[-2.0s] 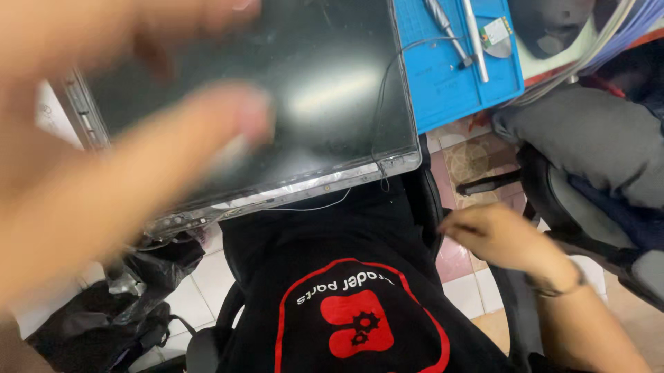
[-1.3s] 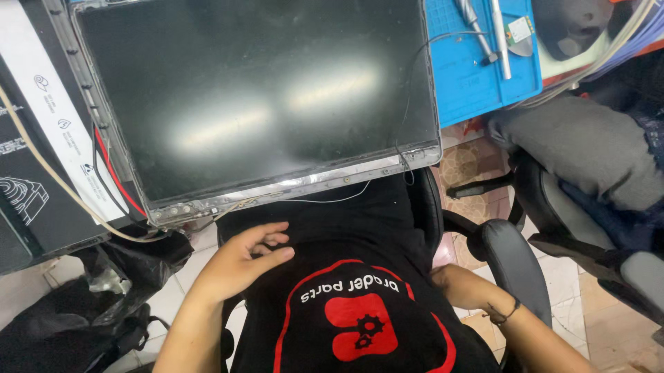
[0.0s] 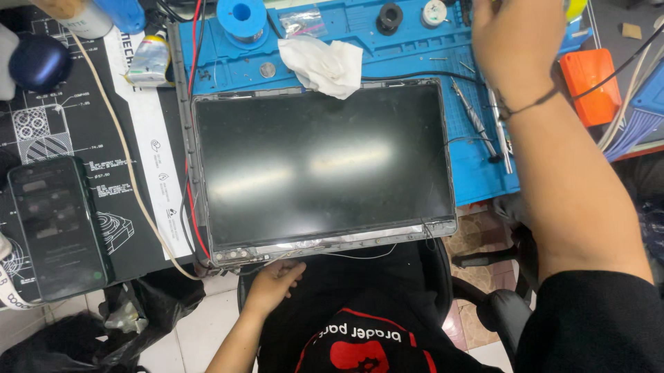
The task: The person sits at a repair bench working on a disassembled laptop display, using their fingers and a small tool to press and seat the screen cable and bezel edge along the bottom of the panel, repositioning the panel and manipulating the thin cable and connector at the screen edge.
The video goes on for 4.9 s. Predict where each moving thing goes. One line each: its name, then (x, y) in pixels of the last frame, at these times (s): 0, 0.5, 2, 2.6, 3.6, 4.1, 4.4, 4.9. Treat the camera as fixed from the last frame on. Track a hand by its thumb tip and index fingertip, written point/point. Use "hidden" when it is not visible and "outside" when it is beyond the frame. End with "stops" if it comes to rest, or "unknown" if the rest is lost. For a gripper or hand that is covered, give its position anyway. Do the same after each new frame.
small metal laptop hinge: hidden hidden (467, 233) (438, 236) (435, 238) (436, 240) (437, 239) (445, 241)
thin black antenna cable: (423, 202) (423, 202) (408, 211) (410, 211) (410, 212) (420, 216) (423, 215) hidden
left hand: (313, 255)/(309, 257) (311, 264)/(298, 284) (404, 252)/(397, 246) (408, 258)/(400, 250) (412, 265)/(401, 257) (409, 282)/(416, 282) (406, 258)/(418, 261) (402, 262)/(423, 273)

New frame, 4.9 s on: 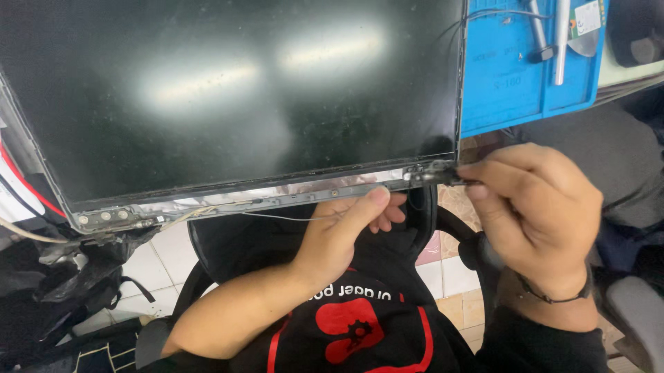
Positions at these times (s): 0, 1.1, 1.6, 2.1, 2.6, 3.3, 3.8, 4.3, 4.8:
small metal laptop hinge: (436, 174) (425, 170) (424, 170) (421, 172) (420, 175) (422, 177) (421, 190) (423, 212) (420, 216)
thin black antenna cable: hidden (385, 137) (389, 137) (388, 140) (388, 142) (387, 145) (387, 156) (387, 170) (388, 170)
left hand: (379, 197)/(404, 207) (382, 195)/(375, 181) (384, 192)/(378, 178) (384, 196)/(377, 181) (387, 201)/(378, 187) (370, 211)/(387, 206) (373, 215)/(383, 210) (370, 230)/(382, 222) (370, 230)/(385, 220)
right hand: (468, 180)/(476, 175) (457, 178)/(460, 167) (450, 183)/(456, 171) (438, 192)/(439, 176) (433, 192)/(436, 178) (437, 194)/(437, 180) (436, 210)/(433, 199) (459, 216)/(468, 198) (445, 207)/(464, 182)

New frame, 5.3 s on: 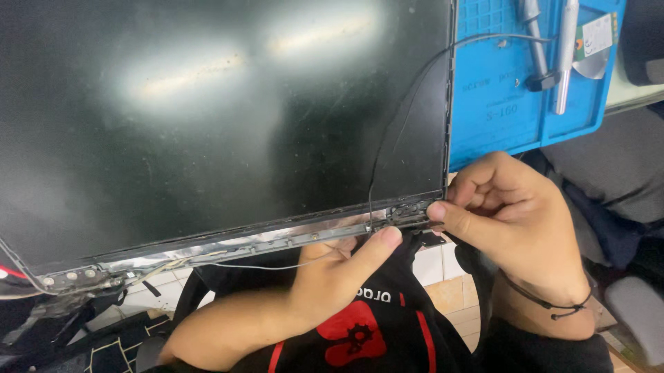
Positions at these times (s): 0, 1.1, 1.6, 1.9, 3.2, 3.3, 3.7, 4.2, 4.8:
small metal laptop hinge: (415, 217) (408, 214) (412, 212) (415, 209) (417, 223) (417, 222) (417, 221) (447, 215) (475, 196)
thin black antenna cable: (375, 176) (375, 176) (375, 176) (380, 176) (384, 184) (384, 183) (387, 183) (396, 187) (396, 175)
left hand: (388, 240)/(406, 218) (386, 227)/(397, 216) (390, 249)/(394, 221) (383, 245)/(389, 223) (371, 241)/(381, 241) (366, 240)/(379, 231) (370, 237)/(393, 230) (372, 242)/(391, 228) (369, 239)/(384, 219)
right hand: (440, 211)/(459, 202) (435, 226)/(418, 205) (439, 224)/(426, 204) (440, 224)/(428, 200) (438, 238)/(421, 215) (435, 239)/(420, 217) (435, 239)/(420, 216) (464, 224)/(468, 208) (475, 213)/(477, 195)

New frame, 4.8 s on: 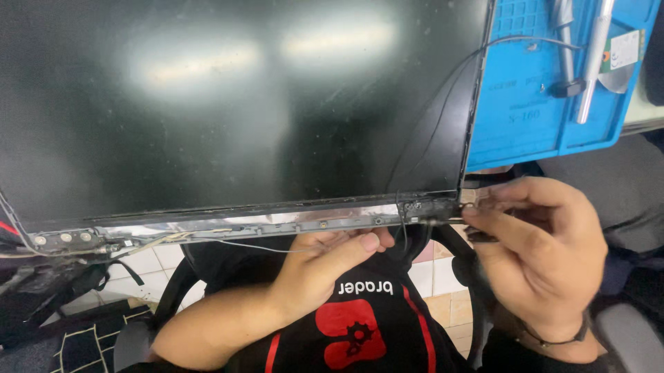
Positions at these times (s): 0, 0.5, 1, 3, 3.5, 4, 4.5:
small metal laptop hinge: (479, 207) (438, 211) (436, 220) stops
thin black antenna cable: (405, 176) (408, 178) (423, 169) stops
small silver screw: hidden hidden hidden outside (555, 9) (542, 126) (532, 215)
left hand: (368, 242)/(385, 223) (377, 225)/(392, 217) (375, 231)/(397, 232) (363, 206)/(394, 220) (366, 202)/(392, 218) (367, 210)/(394, 224) (382, 227)/(407, 230)
right hand: (477, 224)/(482, 206) (439, 228)/(439, 203) (446, 236)/(438, 215) (600, 20)/outside unknown

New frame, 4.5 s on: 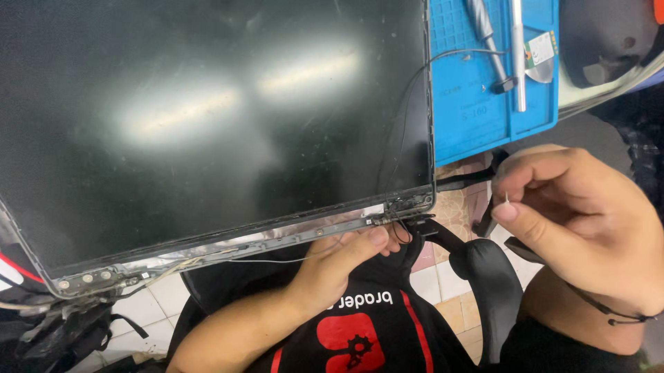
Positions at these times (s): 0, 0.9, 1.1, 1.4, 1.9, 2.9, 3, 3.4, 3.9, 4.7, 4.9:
small silver screw: (507, 199) (417, 206) (415, 206) (421, 203) (418, 207) (416, 206) (416, 206) (416, 206) (416, 206) hidden hidden
left hand: (377, 234)/(401, 233) (387, 233)/(414, 239) (392, 228)/(417, 239) (395, 229)/(419, 244) (395, 227)/(419, 243) (398, 233)/(425, 240) (396, 237)/(421, 231) (389, 235)/(411, 223) (393, 229)/(414, 223) (390, 227)/(415, 221) (388, 227)/(411, 221)
right hand: (505, 213)/(508, 188) (450, 217)/(435, 209) (450, 215)/(436, 208) (455, 213)/(444, 208) (454, 213)/(441, 210) (468, 185)/(475, 165) (470, 186)/(480, 161) (437, 205)/(456, 162) (435, 205)/(456, 163) (430, 205)/(457, 164) (428, 207)/(455, 162)

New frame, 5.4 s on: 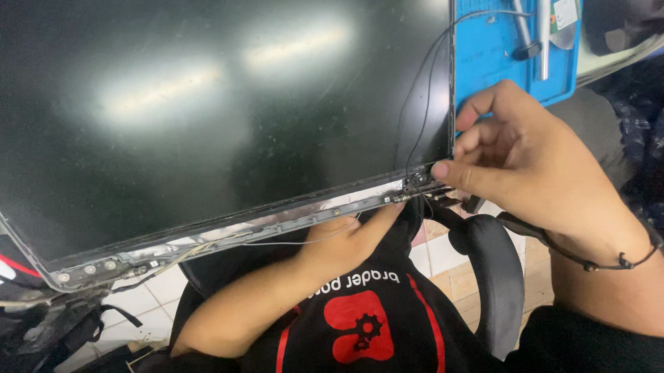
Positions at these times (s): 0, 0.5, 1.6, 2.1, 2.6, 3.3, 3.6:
left hand: (395, 205)/(402, 185) (387, 188)/(394, 175) (384, 190)/(391, 188) (370, 184)/(381, 187) (331, 206)/(332, 196) (329, 246)/(332, 235) (352, 246)/(355, 227)
right hand: (441, 174)/(459, 134) (444, 166)/(457, 130) (427, 205)/(427, 182) (479, 151)/(482, 125) unknown

